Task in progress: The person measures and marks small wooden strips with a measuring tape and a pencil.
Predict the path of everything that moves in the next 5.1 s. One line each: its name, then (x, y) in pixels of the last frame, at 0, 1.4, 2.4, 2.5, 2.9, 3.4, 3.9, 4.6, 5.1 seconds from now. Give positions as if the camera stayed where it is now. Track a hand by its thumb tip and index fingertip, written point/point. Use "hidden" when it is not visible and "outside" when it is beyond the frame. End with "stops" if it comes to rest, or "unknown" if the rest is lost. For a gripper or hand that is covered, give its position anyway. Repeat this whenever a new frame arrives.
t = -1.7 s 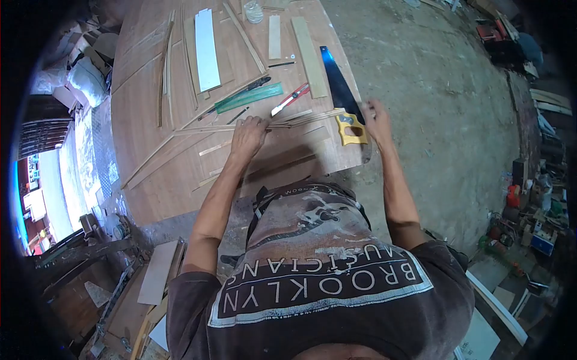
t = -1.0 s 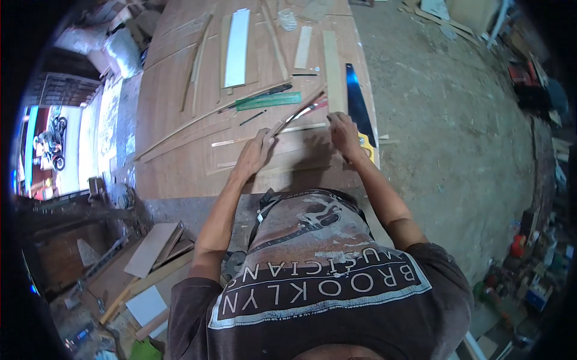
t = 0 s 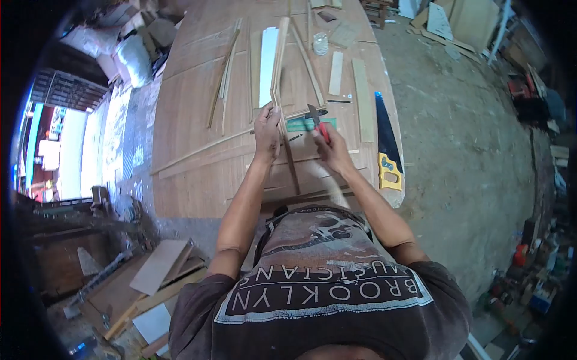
bundle of thin wooden strips: (277, 93) (289, 86) (357, 109) (360, 107) (317, 78) (328, 83) (336, 78) (341, 102) (372, 87)
red utility knife: (321, 129) (317, 135) (346, 165) (347, 168) (362, 208) (338, 141) (335, 135) (337, 163) (362, 146)
left hand: (277, 108)/(282, 105) (301, 65)/(301, 77) (374, 110)/(367, 104) (378, 110)/(372, 104) (329, 55)/(329, 63) (343, 60)/(338, 74) (351, 68)/(349, 73) (355, 94)/(355, 91) (393, 85)/(385, 82)
right hand: (314, 136)/(319, 134) (315, 140)/(321, 139) (340, 167)/(346, 167) (342, 170)/(349, 170) (361, 205)/(362, 206) (336, 147)/(340, 147) (332, 140)/(338, 142) (336, 165)/(341, 165) (346, 141)/(355, 134)

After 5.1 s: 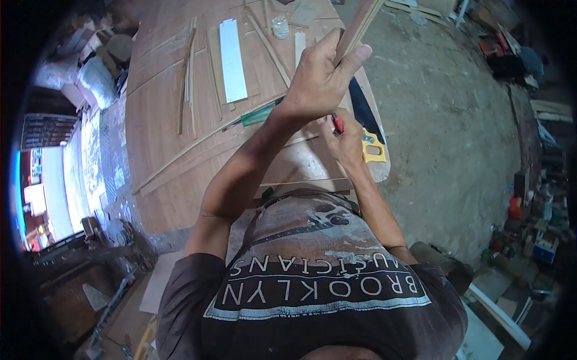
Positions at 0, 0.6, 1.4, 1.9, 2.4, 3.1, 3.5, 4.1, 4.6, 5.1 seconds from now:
bundle of thin wooden strips: (340, 61) (355, 92) (340, 93) (310, 82) (217, 131) (273, 89) (309, 127) (310, 148) (300, 171) (298, 162)
red utility knife: (338, 124) (366, 122) (345, 128) (319, 113) (426, 112) (317, 153) stops
wide plywood slat: (293, 186) (281, 190) (221, 184) (213, 195) stops
left hand: (362, 57)/(353, 54) (261, 196)/(265, 178) (206, 190)/(204, 173) (294, 146)/(290, 137) (215, 158)/(217, 162) (255, 151)/(259, 158) (270, 166)/(263, 166) (271, 162)/(247, 163) (275, 180)/(261, 177) (273, 171)/(266, 159)
right hand: (321, 122)/(329, 113) (351, 123)/(358, 121) (329, 127)/(341, 132) (311, 110)/(315, 108) (424, 103)/(420, 102) (318, 146)/(316, 143) (335, 122)/(334, 107) (335, 153)/(348, 142) (333, 172)/(335, 165) (336, 167)/(335, 154)

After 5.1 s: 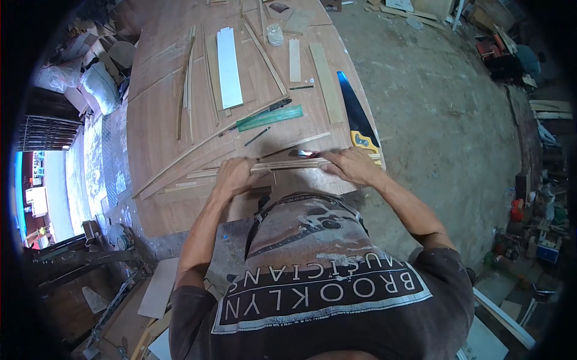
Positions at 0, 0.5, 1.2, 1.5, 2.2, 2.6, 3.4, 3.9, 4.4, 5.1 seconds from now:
bundle of thin wooden strips: (288, 165) (283, 178) (281, 185) (263, 172) (265, 138) (282, 125) (299, 159) (308, 165) (316, 147) (302, 129)
thin pale wooden strip: (284, 148) (284, 148) (284, 148) (284, 148) (284, 148) (284, 148) (284, 148) (284, 148) (284, 148) (260, 151)
short wooden strip pieces: hidden hidden hidden (328, 152) (319, 96) (316, 98) (309, 101) stops
left hand: (265, 173)/(259, 162) (268, 184)/(251, 183) (270, 191)/(253, 190) (270, 171)/(261, 176) (255, 153)/(253, 158) (277, 142)/(278, 143) (294, 152)/(294, 142) (307, 155)/(307, 150) (299, 169)/(299, 155) (231, 168)/(229, 163)
right hand: (326, 168)/(325, 156) (319, 181)/(317, 167) (321, 182)/(318, 168) (323, 153)/(326, 150) (309, 93)/(316, 85) (289, 93)/(289, 97) (296, 155)/(304, 150) (308, 157)/(317, 155) (327, 128)/(330, 126) (343, 118)/(337, 119)

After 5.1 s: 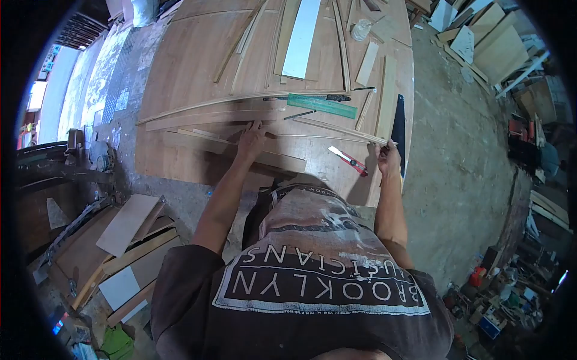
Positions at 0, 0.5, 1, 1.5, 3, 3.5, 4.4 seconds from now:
red utility knife: (349, 161) (349, 161) (349, 161) (349, 161) (349, 161) (345, 157) (339, 201)
thin pale wooden strip: (307, 136) (306, 145) (316, 136) (341, 147) (368, 130) (298, 187) (301, 189)
left hand: (264, 137)/(264, 131) (273, 144)/(273, 139) (278, 131)/(277, 127) (304, 127)/(303, 126) (390, 139)/(388, 138) (310, 179)/(309, 175) (316, 194)/(323, 186)
right hand: (390, 140)/(384, 139) (360, 138)/(359, 135) (363, 149)/(363, 144) (380, 179)/(380, 173) (389, 167)/(381, 165) (348, 164)/(352, 155) (338, 208)/(342, 206)

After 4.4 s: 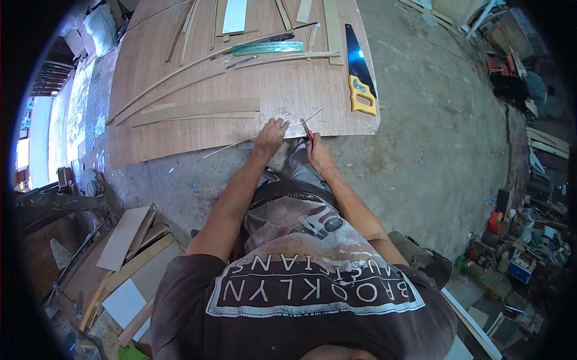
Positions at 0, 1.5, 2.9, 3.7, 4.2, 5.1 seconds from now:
red utility knife: (309, 134) (306, 133) (307, 136) (308, 134) (309, 99) (312, 83)
thin pale wooden strip: (266, 134) (267, 135) (267, 136) (255, 134) (237, 136) (287, 59)
left hand: (281, 132)/(286, 122) (291, 133)/(296, 127) (291, 125)/(293, 124) (276, 114)/(278, 105) (254, 86)/(257, 80) (305, 36)/(306, 30)
right hand: (310, 142)/(314, 140) (308, 150)/(313, 141) (305, 145)/(311, 141) (309, 143)/(313, 137) (305, 107)/(310, 104) (322, 36)/(318, 34)

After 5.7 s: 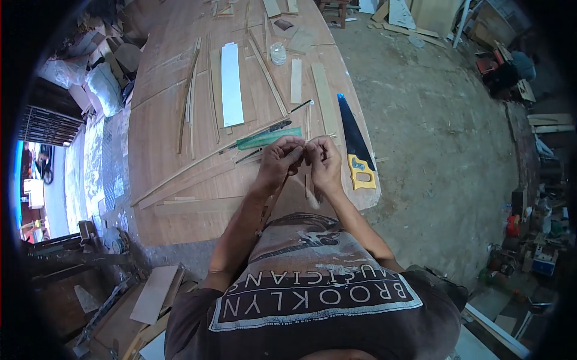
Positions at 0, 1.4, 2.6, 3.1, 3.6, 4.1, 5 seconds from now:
thin pale wooden strip: (279, 184) (298, 179) (271, 182) (285, 198) (285, 193) (261, 175) (245, 187)
long dark wooden strip: (187, 99) (187, 99) (187, 99) (181, 99) (179, 100) (173, 105) (146, 134)
left hand: (302, 149)/(305, 144) (283, 191)/(278, 169) (202, 197)/(199, 190) (183, 155)/(182, 150) (174, 148)/(174, 143) (172, 149)/(170, 147) (234, 172)/(239, 165)
right hand: (309, 144)/(309, 148) (312, 175)/(313, 174) (276, 192)/(276, 177) (282, 201)/(282, 194) (281, 195)/(281, 190) (260, 176)/(263, 181) (251, 193)/(249, 195)

